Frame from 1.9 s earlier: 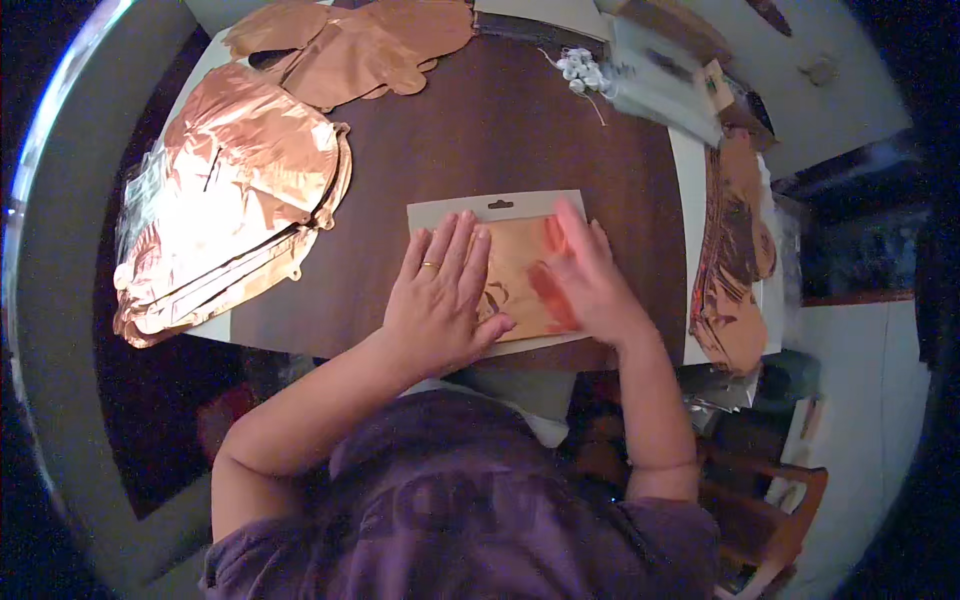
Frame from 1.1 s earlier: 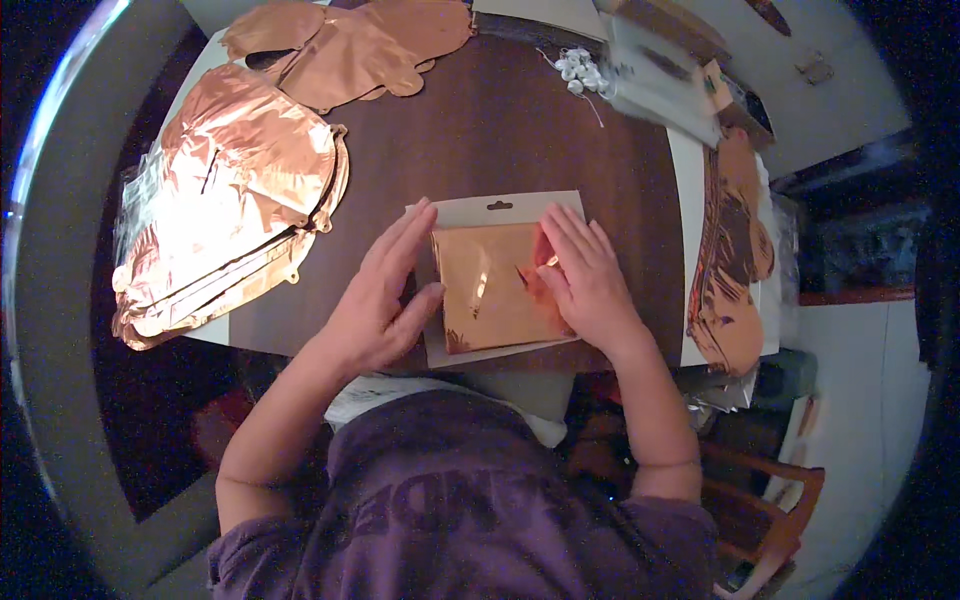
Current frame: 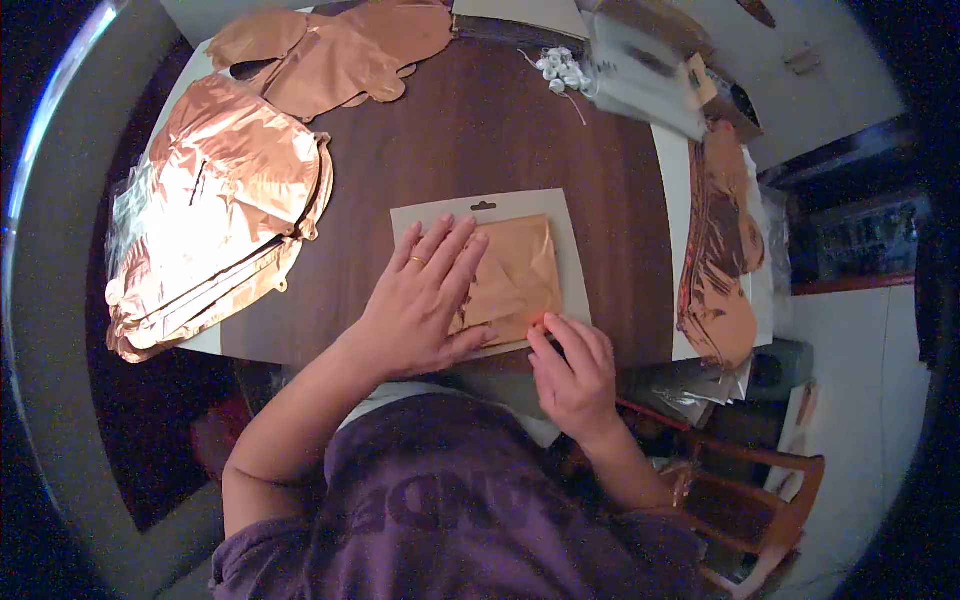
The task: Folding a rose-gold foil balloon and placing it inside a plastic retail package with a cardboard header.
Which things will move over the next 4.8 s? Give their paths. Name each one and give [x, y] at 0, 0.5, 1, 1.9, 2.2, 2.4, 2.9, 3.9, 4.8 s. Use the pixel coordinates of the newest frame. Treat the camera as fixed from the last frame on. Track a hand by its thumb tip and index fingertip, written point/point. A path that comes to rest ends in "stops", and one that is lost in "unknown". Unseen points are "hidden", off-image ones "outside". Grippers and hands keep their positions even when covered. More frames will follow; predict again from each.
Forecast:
left hand: [488, 326]/[478, 233] [489, 330]/[469, 234] [409, 247]/[418, 226] [423, 225]/[423, 227] [419, 226]/[421, 226] [425, 232]/[425, 236] [427, 219]/[436, 230] [489, 321]/[471, 224] [407, 255]/[409, 204]
right hand: [539, 356]/[536, 333] [534, 282]/[541, 247] [520, 265]/[532, 213] [520, 264]/[533, 212] [518, 263]/[533, 212] [518, 264]/[532, 211] [521, 259]/[536, 209] [552, 257]/[561, 220] [490, 277]/[514, 202]

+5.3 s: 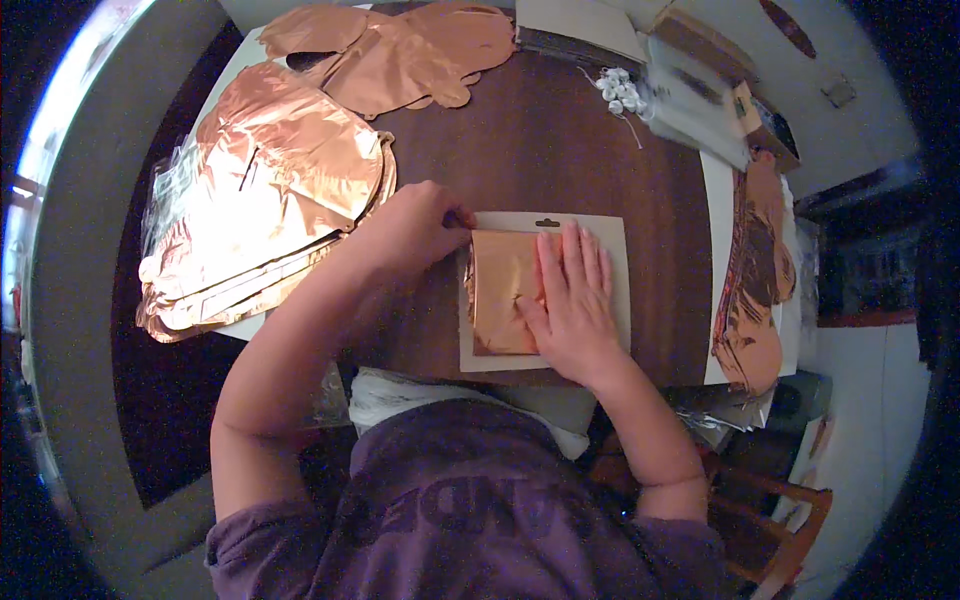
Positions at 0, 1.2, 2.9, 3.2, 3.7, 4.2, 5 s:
folded rose-gold foil balloon: [533, 292] [539, 289] [540, 290] [538, 289] [550, 289] stops
cardboard backing card with hang slot: [545, 291] [545, 291] [545, 291] [545, 291] [562, 291] stops
left hand: [461, 238]/[464, 229] [483, 239]/[469, 233] [462, 338]/[483, 259] [440, 359]/[482, 271] [461, 369]/[496, 292] [467, 372]/[502, 294] [523, 336]/[526, 246]

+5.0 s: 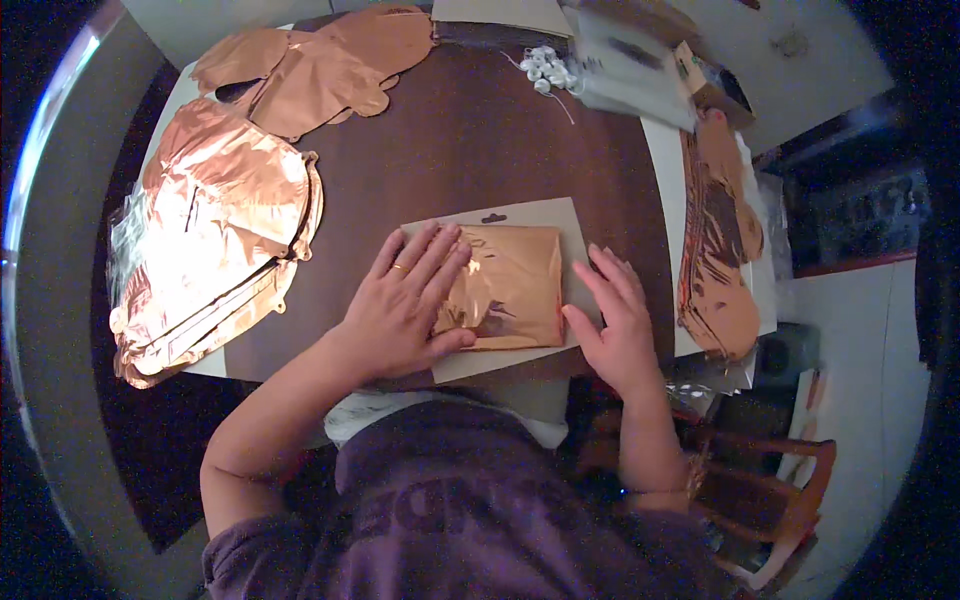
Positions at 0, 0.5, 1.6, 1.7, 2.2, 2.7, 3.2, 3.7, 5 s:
folded rose-gold foil balloon: [498, 286] [490, 286] [485, 283] [488, 275] [537, 198] [478, 227] [463, 236] [464, 238] [479, 287]
cardboard backing card with hang slot: [497, 291] [501, 288] [492, 297] [492, 297] [485, 289] [470, 281] [491, 337] stops
small white ribbon coil: hidden hidden hidden hidden hidden [564, 178] [567, 180] [587, 114] [587, 114]
left hand: [470, 335]/[460, 244] [436, 298]/[434, 226] [436, 263]/[449, 199] [434, 260]/[440, 190] [416, 294]/[415, 215] [394, 287]/[399, 228] [440, 329]/[422, 257] [444, 333]/[429, 259] [424, 341]/[396, 268]
right hand: [575, 305]/[581, 264] [573, 334]/[579, 330] [520, 329]/[509, 294] [536, 311]/[529, 280] [611, 255]/[609, 226] [527, 301]/[518, 279] [558, 197]/[571, 170] [557, 228]/[576, 234] [540, 365]/[548, 327]

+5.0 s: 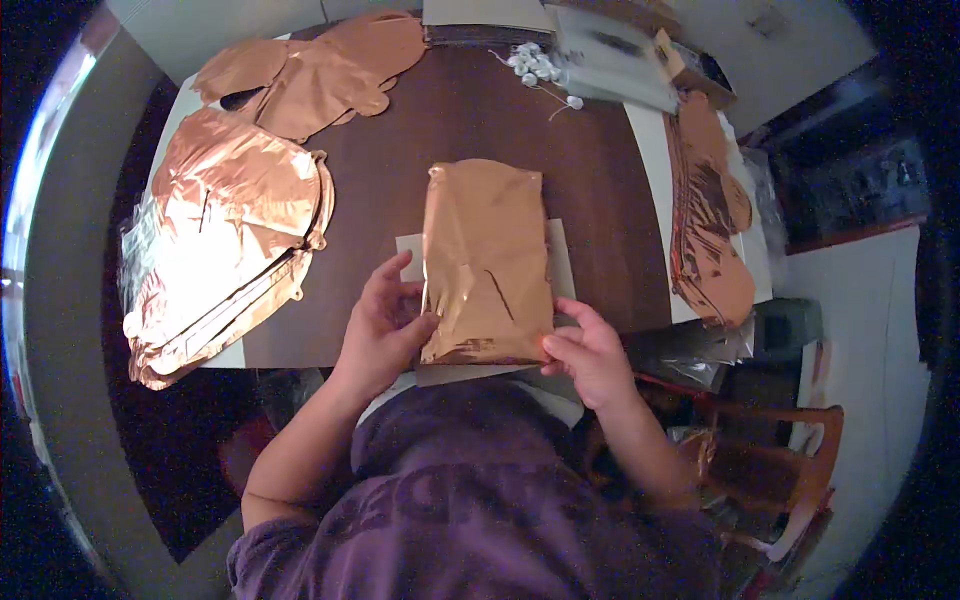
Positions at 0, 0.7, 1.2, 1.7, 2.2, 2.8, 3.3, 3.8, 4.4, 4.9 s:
folded rose-gold foil balloon: [485, 265] [494, 256] [537, 164] [489, 252] [483, 249] [485, 250] [490, 252] [500, 254] [511, 257] [508, 259]
left hand: [436, 317]/[407, 252] [437, 317]/[413, 241] [420, 281]/[425, 273] [437, 327]/[432, 256] [507, 367]/[508, 293] [508, 385]/[527, 316] [509, 397]/[546, 342] [507, 398]/[547, 348] [502, 405]/[546, 350] [517, 404]/[561, 341]
right hand: [547, 337]/[552, 303] [557, 321]/[563, 278] [607, 287]/[642, 243] [549, 327]/[555, 284] [565, 277]/[567, 258] [524, 215]/[533, 222] [529, 214]/[534, 220] [540, 224]/[545, 223] [555, 236]/[555, 225] [553, 228]/[554, 218]

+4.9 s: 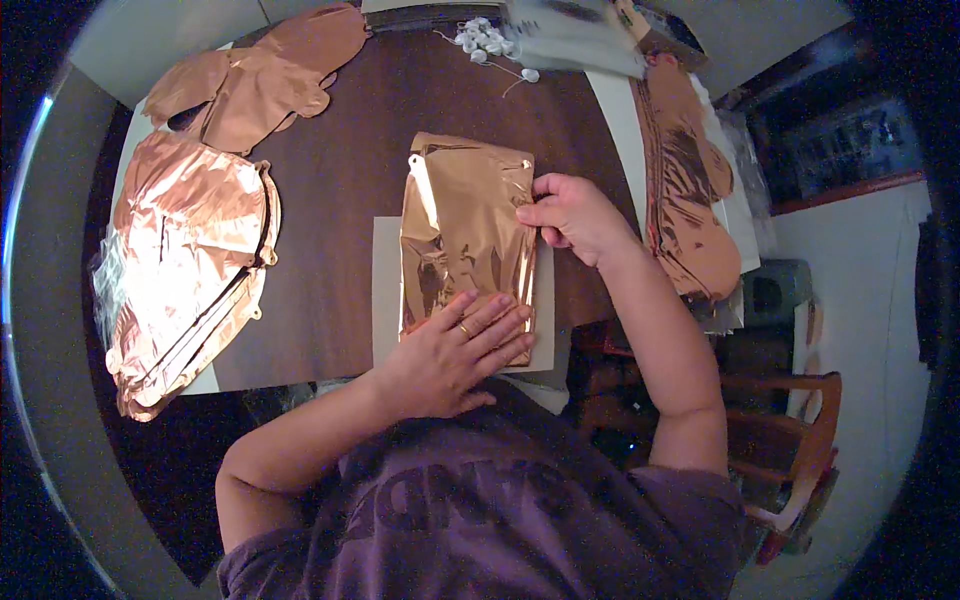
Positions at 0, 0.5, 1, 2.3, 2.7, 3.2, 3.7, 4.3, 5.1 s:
right hand: [514, 213]/[515, 201] [523, 241]/[534, 246] [521, 249]/[522, 251] [523, 229]/[525, 235] [530, 240]/[531, 236] [524, 206]/[523, 196] [504, 319]/[515, 252] [479, 371]/[516, 290] [478, 369]/[515, 290]

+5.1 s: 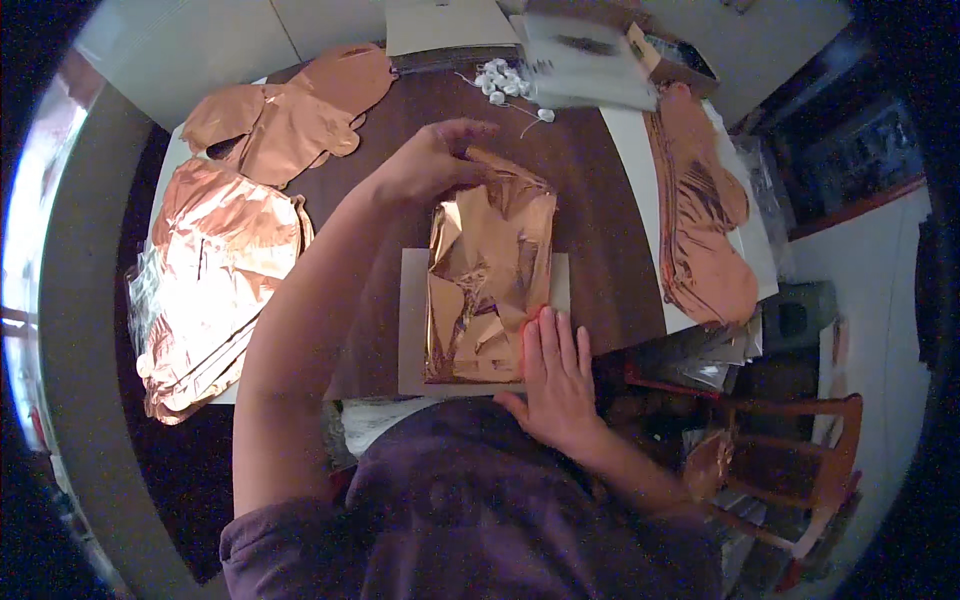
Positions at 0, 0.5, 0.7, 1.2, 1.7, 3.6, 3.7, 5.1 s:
left hand: [485, 182]/[487, 149] [423, 224]/[416, 174] [472, 351]/[467, 279] [520, 364]/[505, 294] [519, 377]/[508, 309] [514, 410]/[534, 364] [513, 409]/[532, 362] [486, 368]/[468, 290]
right hand: [499, 396]/[535, 322] [501, 396]/[538, 322] [504, 398]/[540, 323] [516, 278]/[531, 221] [563, 265]/[576, 279] [534, 241]/[537, 242] [536, 251]/[540, 247] [536, 307]/[544, 319]

